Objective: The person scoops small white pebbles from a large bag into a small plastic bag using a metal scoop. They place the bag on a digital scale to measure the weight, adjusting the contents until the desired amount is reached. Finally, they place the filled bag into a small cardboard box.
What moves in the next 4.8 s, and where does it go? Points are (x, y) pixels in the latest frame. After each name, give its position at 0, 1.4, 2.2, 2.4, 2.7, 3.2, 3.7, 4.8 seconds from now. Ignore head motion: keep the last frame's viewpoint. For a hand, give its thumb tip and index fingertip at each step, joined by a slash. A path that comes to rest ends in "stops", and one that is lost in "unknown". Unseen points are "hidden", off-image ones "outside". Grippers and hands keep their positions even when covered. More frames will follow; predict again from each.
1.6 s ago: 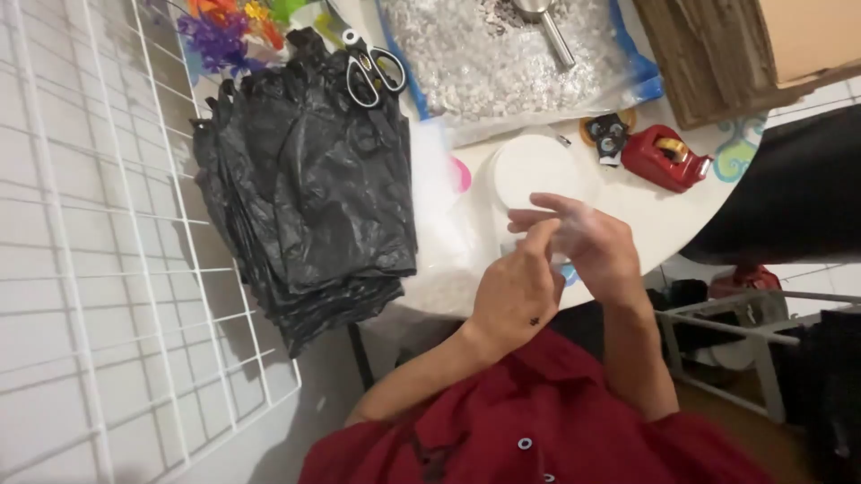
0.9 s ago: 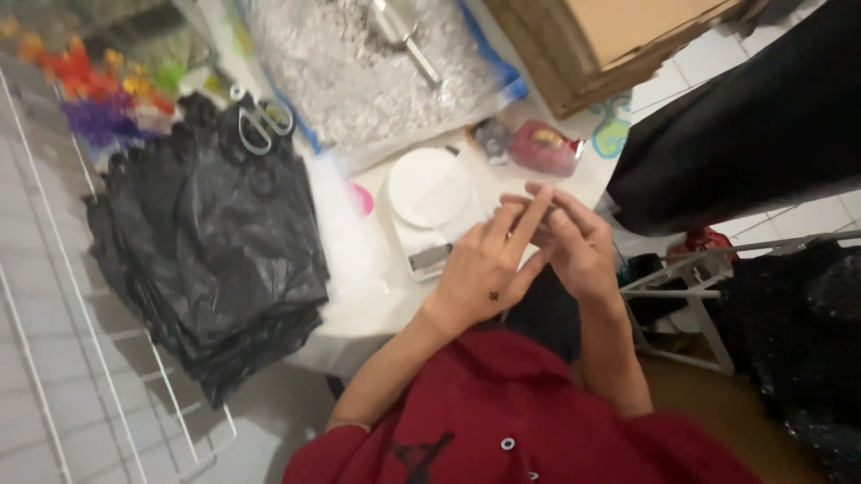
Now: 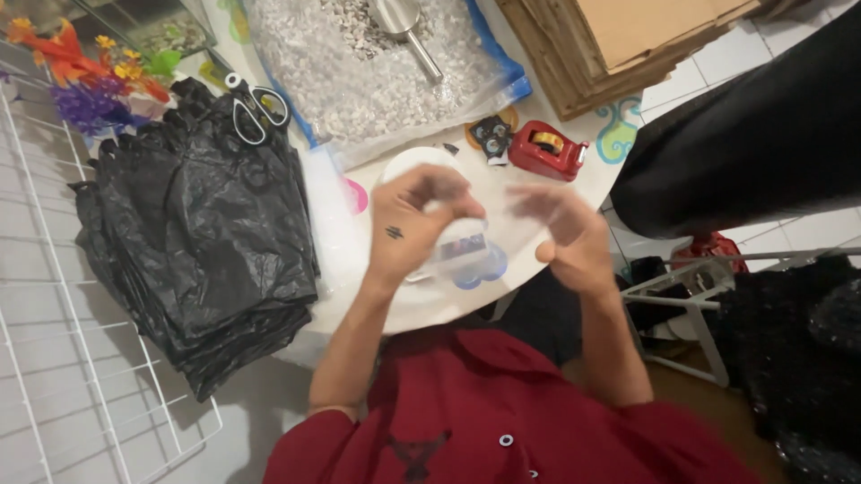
small clear plastic bag: (495, 229) (416, 189) (494, 167) (499, 175) (514, 174) (325, 138) (359, 148) (366, 116)
left hand: (488, 206)/(471, 182) (454, 181)/(462, 190) (495, 230)/(407, 162) (442, 189)/(387, 182) (462, 184)/(457, 171) (323, 169)/(245, 185) (358, 183)/(308, 157) (346, 116)/(316, 84)
right hand: (544, 265)/(526, 185) (496, 202)/(504, 176) (542, 183)/(559, 185) (549, 182)/(568, 181) (591, 198)/(613, 171) (641, 222)/(634, 218) (618, 197)/(616, 191) (392, 84)/(422, 114)

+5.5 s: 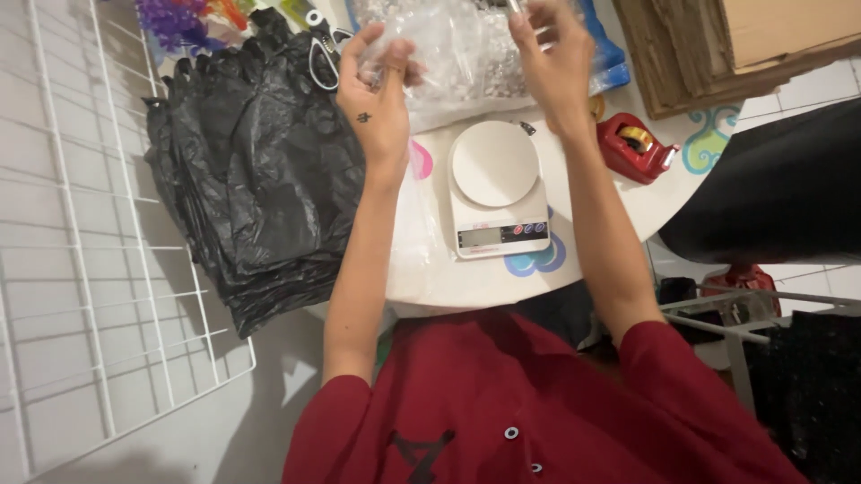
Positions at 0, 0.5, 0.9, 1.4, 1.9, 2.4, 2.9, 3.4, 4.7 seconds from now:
small clear plastic bag: (437, 56) (389, 27) (386, 15) (396, 19) (392, 20) (387, 15) (389, 20) (420, 46) (431, 68)
metal scoop: (515, 7) outside outside outside outside (489, 50) (466, 51) (460, 52) (458, 64)
left hand: (397, 43)/(382, 28) (353, 47)/(332, 40) (354, 43)/(329, 37) (356, 42)/(343, 30) (357, 44)/(345, 31) (372, 44)/(359, 30) (405, 41)/(315, 71) (398, 52)/(382, 23) (403, 62)/(383, 36)
right hand: (515, 14)/(521, 15) outside (546, 2)/outside outside/(546, 5) outside/(547, 16) (545, 62)/(534, 50) (515, 68)/(510, 55) (508, 63)/(500, 57) (501, 73)/(505, 63)

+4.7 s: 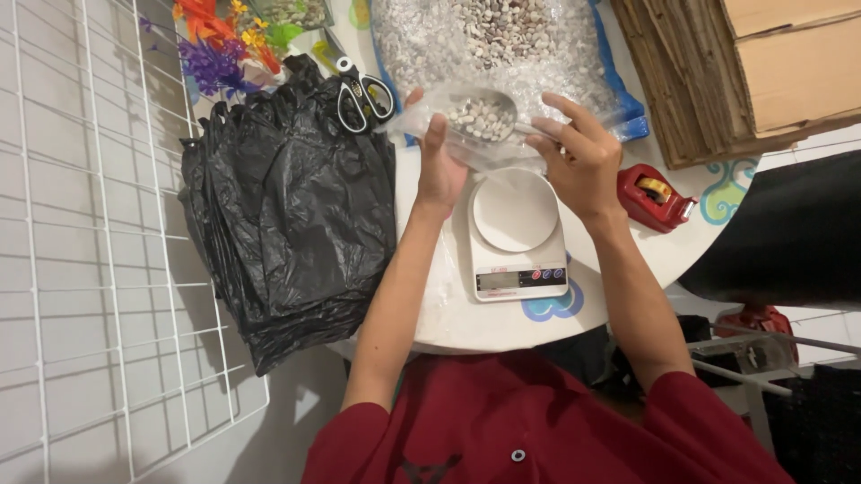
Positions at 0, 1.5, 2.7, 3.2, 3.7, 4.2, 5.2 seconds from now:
small clear plastic bag: (457, 118) (441, 115) (403, 110) (401, 111) (406, 113) stops
metal scoop: (484, 116) (489, 124) (537, 53) (504, 36) (501, 30) (527, 26) (556, 87)
left hand: (432, 114)/(413, 86) (387, 103)/(435, 74) (340, 122)/(365, 98) (345, 120)/(382, 88) (353, 117)/(390, 88) (353, 116)/(394, 79) (355, 118)/(399, 78)
right hand: (529, 130)/(533, 121) (582, 127)/(584, 113) (587, 66)/(589, 61) (526, 57)/(524, 78) (515, 60)/(516, 61) (539, 57)/(535, 48) (598, 117)/(590, 115)

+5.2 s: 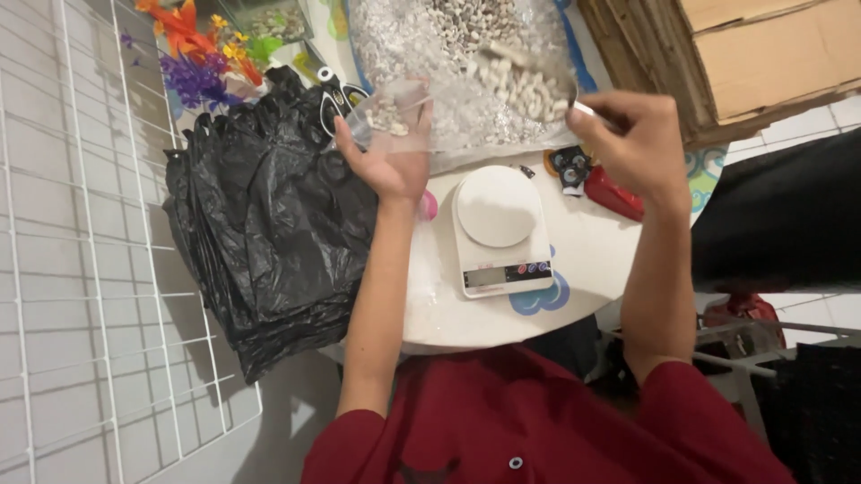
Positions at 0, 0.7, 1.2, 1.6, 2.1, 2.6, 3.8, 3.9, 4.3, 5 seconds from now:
small clear plastic bag: (393, 114) (410, 129) (400, 133) (393, 135) (387, 125) (388, 124) (393, 119) (395, 118) (401, 120) (412, 115)
metal scoop: (530, 85) (424, 142) (436, 149) (447, 141) (517, 88) (507, 42) (491, 23) (496, 21) (531, 25) (539, 121)
left hand: (338, 123)/(379, 83) (363, 119)/(403, 80) (353, 120)/(419, 85) (348, 124)/(409, 92) (335, 131)/(376, 89) (338, 128)/(369, 101) (348, 119)/(394, 80) (348, 119)/(401, 78) (350, 120)/(404, 79) (369, 119)/(409, 89)
right hand: (571, 111)/(565, 111) (453, 157)/(456, 147) (466, 162)/(467, 161) (480, 153)/(479, 152) (569, 110)/(564, 111) (528, 41)/(560, 66) (505, 39)/(507, 56) (510, 37)/(512, 60) (547, 45)/(546, 80) (578, 145)/(573, 181)

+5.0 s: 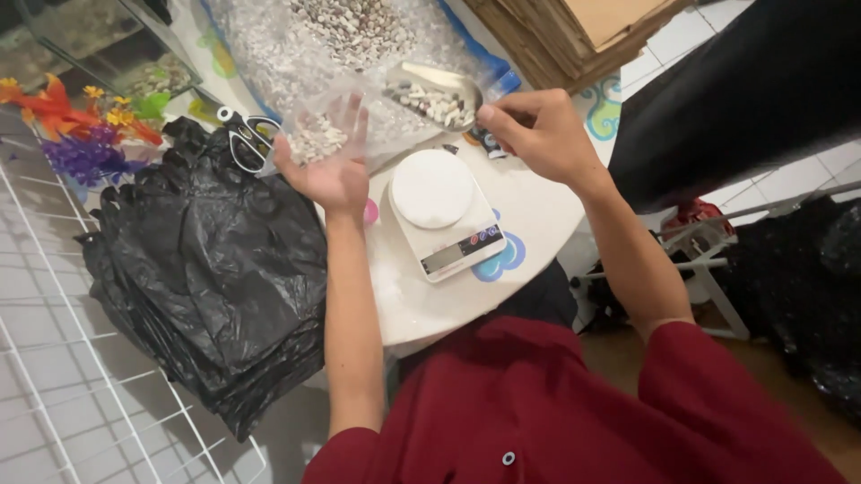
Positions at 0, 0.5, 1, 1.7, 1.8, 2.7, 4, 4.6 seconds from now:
small clear plastic bag: (323, 129) (343, 133) (335, 133) (357, 137) (361, 138) (368, 134) (327, 126) (378, 100)
metal scoop: (439, 97) (405, 143) (446, 147) (457, 182) (462, 179) (417, 176) (402, 38) hidden
left hand: (280, 144)/(313, 106) (305, 132)/(346, 87) (286, 137)/(320, 107) (310, 150)/(337, 93) (313, 151)/(338, 99) (336, 153)/(335, 80) (267, 137)/(320, 90) (289, 131)/(401, 104)
right hand: (481, 108)/(489, 143) (438, 153)/(441, 168) (490, 164)/(492, 185) (505, 194)/(514, 224) (507, 191)/(515, 218) (451, 173)/(465, 206) (422, 35)/(433, 65) (411, 86)/(402, 77)

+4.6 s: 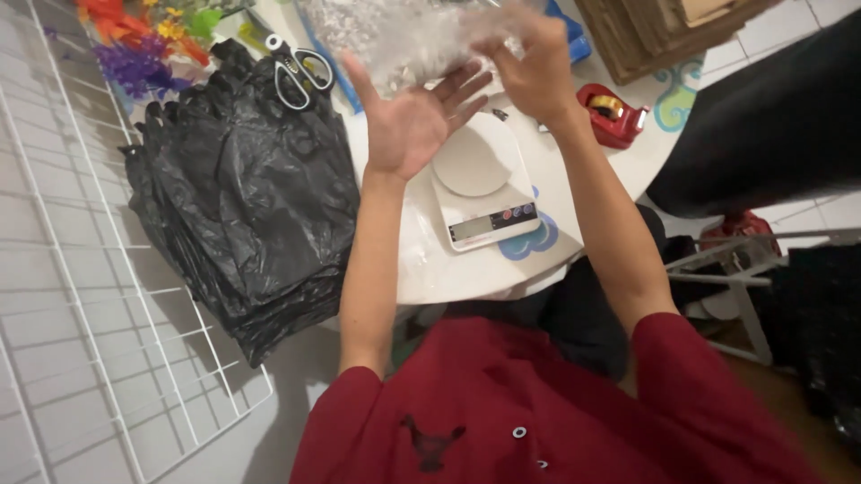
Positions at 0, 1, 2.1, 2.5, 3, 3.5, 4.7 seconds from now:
small clear plastic bag: (437, 47) (524, 213) (484, 270) (642, 288) (733, 231) (759, 169) (737, 177)
left hand: (341, 67)/(463, 53) (491, 233)/(468, 160) (360, 202)/(363, 212) (626, 316)/(610, 220) (713, 233)/(697, 230) (756, 167)/(730, 178) (749, 163)/(726, 175)
right hand: (475, 36)/(468, 24) (552, 154)/(529, 162) (485, 221)/(453, 234) (706, 266)/(666, 244) (758, 266)/(764, 242) (695, 275)/(712, 316) (700, 249)/(671, 240)

